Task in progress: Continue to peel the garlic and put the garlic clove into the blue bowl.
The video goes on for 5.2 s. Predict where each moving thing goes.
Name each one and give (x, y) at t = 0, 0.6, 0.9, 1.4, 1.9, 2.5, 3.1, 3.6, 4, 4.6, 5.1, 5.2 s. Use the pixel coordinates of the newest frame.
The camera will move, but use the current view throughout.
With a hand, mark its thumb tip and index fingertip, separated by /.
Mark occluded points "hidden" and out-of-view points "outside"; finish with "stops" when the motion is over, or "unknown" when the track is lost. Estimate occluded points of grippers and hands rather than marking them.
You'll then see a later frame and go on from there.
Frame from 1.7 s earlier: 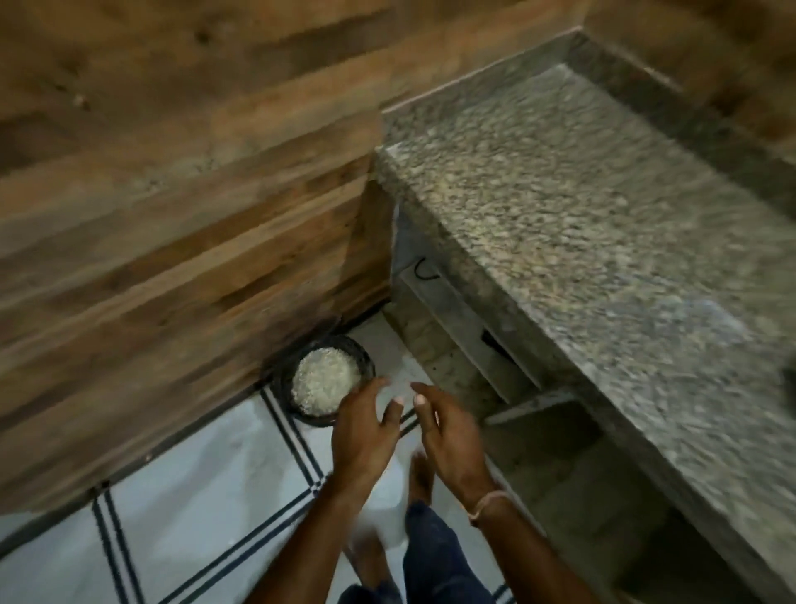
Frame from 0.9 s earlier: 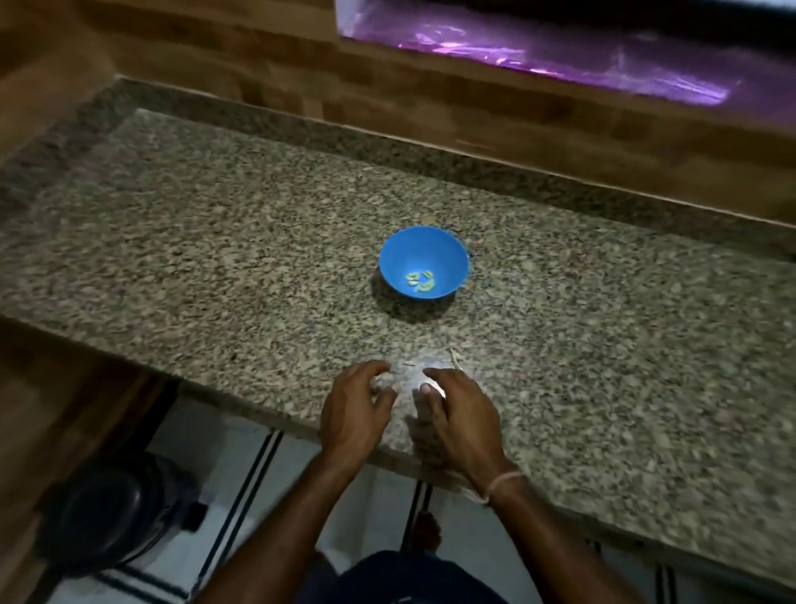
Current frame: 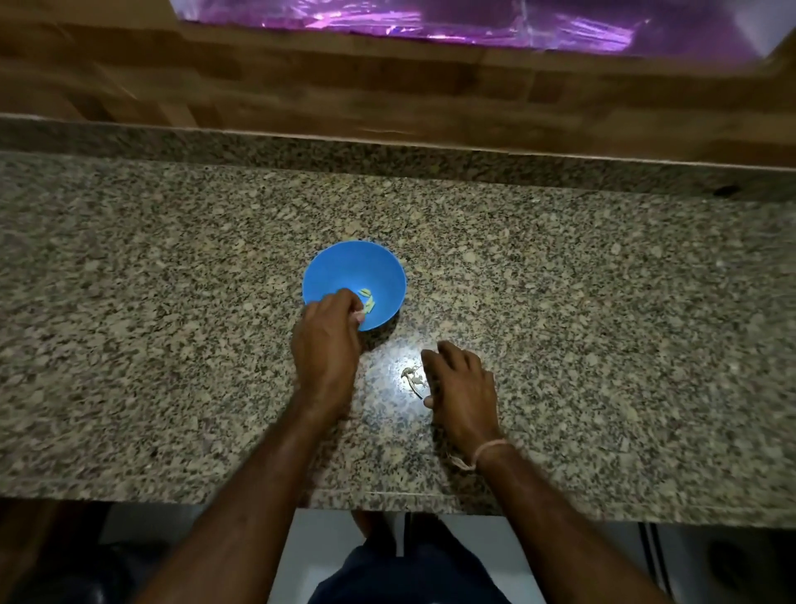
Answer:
thin dry garlic stalk: (412, 384) (412, 384) (413, 383) (402, 396) (404, 390) (398, 383) stops
small garlic clove with skin: hidden hidden hidden hidden (417, 379) (429, 404) (434, 423) hidden hidden hidden hidden hidden
left hand: (353, 313)/(354, 310) (404, 372)/(400, 355) (408, 373)/(412, 373) (397, 379)/(398, 375) (394, 375)/(395, 372) (420, 397)/(425, 403) (419, 424)/(409, 416) (419, 438)/(403, 416) stops
right hand: (430, 396)/(427, 347) (431, 397)/(431, 351) (438, 400)/(434, 361) (419, 387)/(413, 378) (425, 378)/(424, 382) (432, 408)/(430, 405) (437, 419)/(445, 431) (436, 417)/(437, 425) (440, 412)/(437, 422) (440, 422)/(437, 423) (445, 412)/(442, 420) (444, 423)/(438, 423)

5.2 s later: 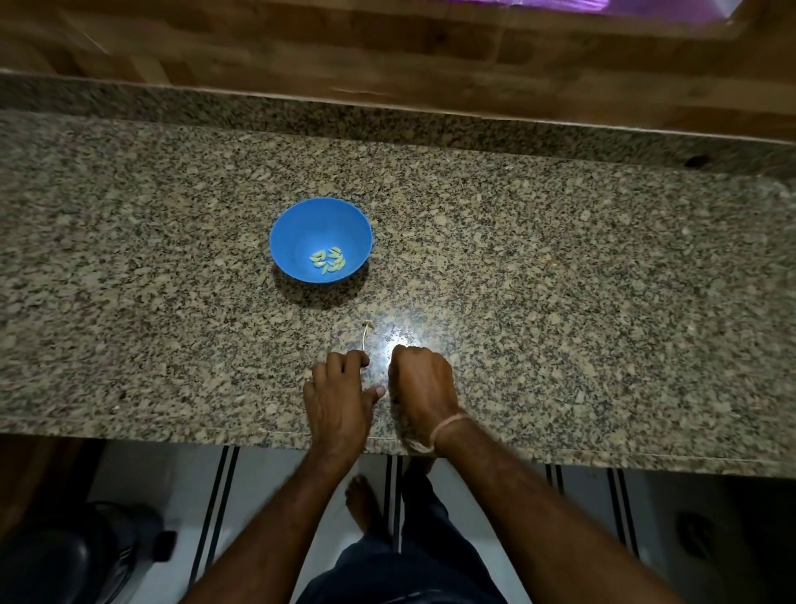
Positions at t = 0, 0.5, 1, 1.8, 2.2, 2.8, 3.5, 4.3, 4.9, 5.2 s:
small garlic clove with skin: hidden (393, 375) (391, 371) (384, 366) (386, 368) (394, 362) (392, 361) (386, 361) stops
left hand: (383, 386)/(366, 363) (389, 369)/(392, 373) (388, 360)/(391, 378) (380, 365)/(384, 377) (382, 368)/(382, 383) (389, 358)/(390, 358) (386, 360)/(387, 363) (376, 357)/(380, 357) (386, 354)/(389, 361) (381, 352)/(386, 353)
right hand: (405, 372)/(400, 372) (391, 373)/(393, 391) (400, 361)/(405, 376) (396, 359)/(403, 374) (394, 363)/(397, 377) (398, 355)/(398, 366) (396, 358)/(394, 361) (390, 367)/(389, 358) (396, 361)/(397, 357) (395, 358)/(393, 360)

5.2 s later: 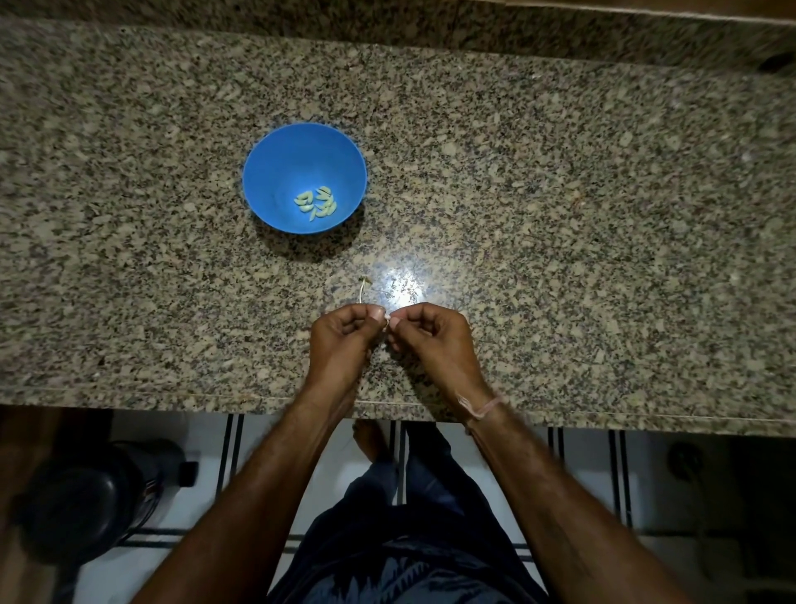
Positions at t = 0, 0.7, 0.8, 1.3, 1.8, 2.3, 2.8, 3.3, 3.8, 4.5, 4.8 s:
right hand: (396, 321)/(394, 322) (398, 317)/(395, 320) (396, 316)/(394, 319) (398, 315)/(395, 315) (395, 314)/(394, 321) (391, 318)/(386, 330) (394, 309)/(395, 329) (394, 302)/(399, 318) (396, 306)/(393, 315) (389, 315)/(383, 326) (396, 305)/(390, 308)

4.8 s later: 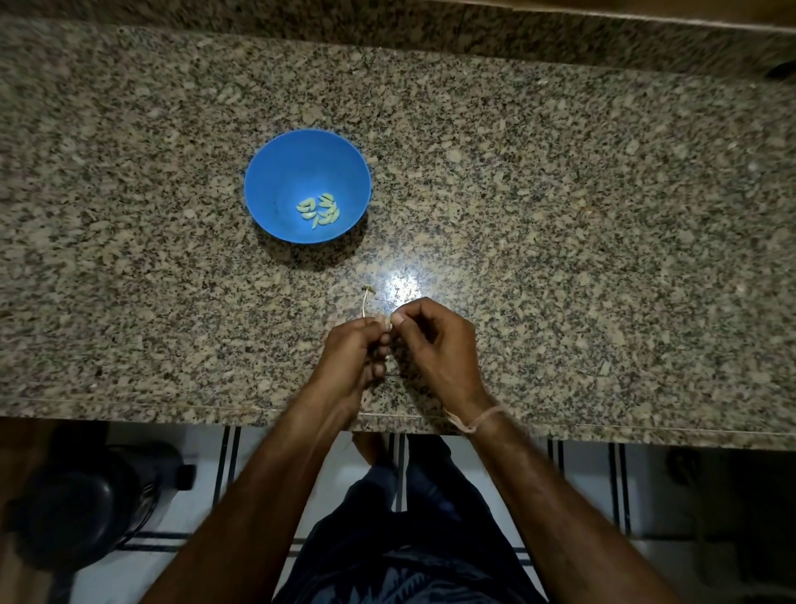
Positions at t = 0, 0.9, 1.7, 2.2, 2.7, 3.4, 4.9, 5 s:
small garlic clove with skin: (388, 324) (395, 319) (402, 319) (405, 313) (404, 314) (407, 314) (409, 320) (408, 324)
left hand: (383, 325)/(391, 328) (383, 309)/(388, 332) (392, 312)/(396, 315) (384, 316)/(395, 311) (403, 308)/(406, 315) (395, 314)/(404, 307) (397, 313)/(407, 320) (396, 313)/(406, 321)
right hand: (401, 317)/(395, 321) (406, 319)/(401, 314) (419, 323)/(408, 310) (410, 317)/(407, 312) (412, 319)/(408, 311) (416, 320)/(413, 313) (422, 316)/(414, 308) (419, 316)/(412, 305)

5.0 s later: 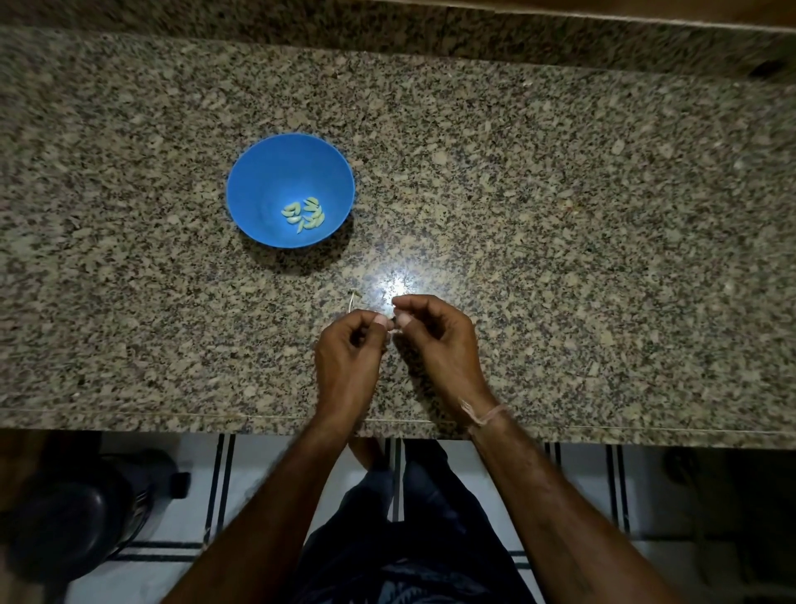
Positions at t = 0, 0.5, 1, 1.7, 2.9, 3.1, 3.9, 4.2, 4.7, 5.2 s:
thin dry garlic stalk: (352, 300) (352, 300) (352, 300) (352, 300) (322, 375) (299, 396) (293, 421) (298, 416) (298, 417) (320, 393)
small garlic clove with skin: (393, 328) (387, 330) (293, 319) hidden hidden hidden hidden hidden hidden hidden
left hand: (380, 316)/(391, 324) (380, 330)/(383, 332) (285, 320)/(288, 318) (320, 363)/(313, 352) (302, 364)/(329, 370) (271, 388)/(304, 391) (250, 417)/(285, 424) (257, 410)/(291, 420) (256, 413)/(290, 421) (274, 398)/(299, 403)
right hand: (404, 319)/(397, 308) (388, 316)/(386, 335) (403, 341)/(402, 309) (368, 328)/(351, 280) (472, 335)/(491, 275) (388, 357)/(397, 295) (386, 355)/(379, 294) (356, 370)/(355, 308) (356, 372)/(325, 354) (354, 349)/(347, 355)

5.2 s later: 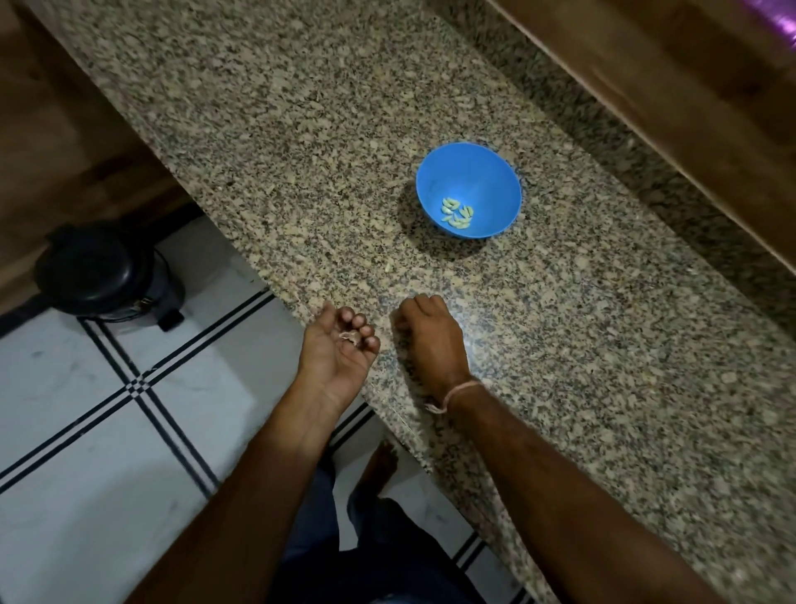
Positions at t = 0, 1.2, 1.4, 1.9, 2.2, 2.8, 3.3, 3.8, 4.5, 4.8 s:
thin dry garlic stalk: (348, 338) (337, 328) (327, 328) (322, 338) (313, 339) (316, 347) (324, 348) (321, 347) (298, 351) (192, 324)
left hand: (331, 303)/(348, 319) (323, 286)/(334, 309) (315, 283)/(326, 307) (310, 291)/(321, 319) (301, 291)/(308, 320) (302, 297)/(311, 327) (309, 301)/(318, 329) (307, 299)/(315, 327) (286, 301)/(289, 332) (177, 273)/(170, 304)
right hand: (407, 327)/(400, 325) (426, 362)/(461, 319) (383, 339)/(409, 296) (385, 342)/(396, 294) (421, 375)/(452, 333) (383, 343)/(378, 316) (383, 353)/(406, 311) (385, 324)/(381, 316) (370, 318)/(365, 328) (263, 293)/(246, 295)

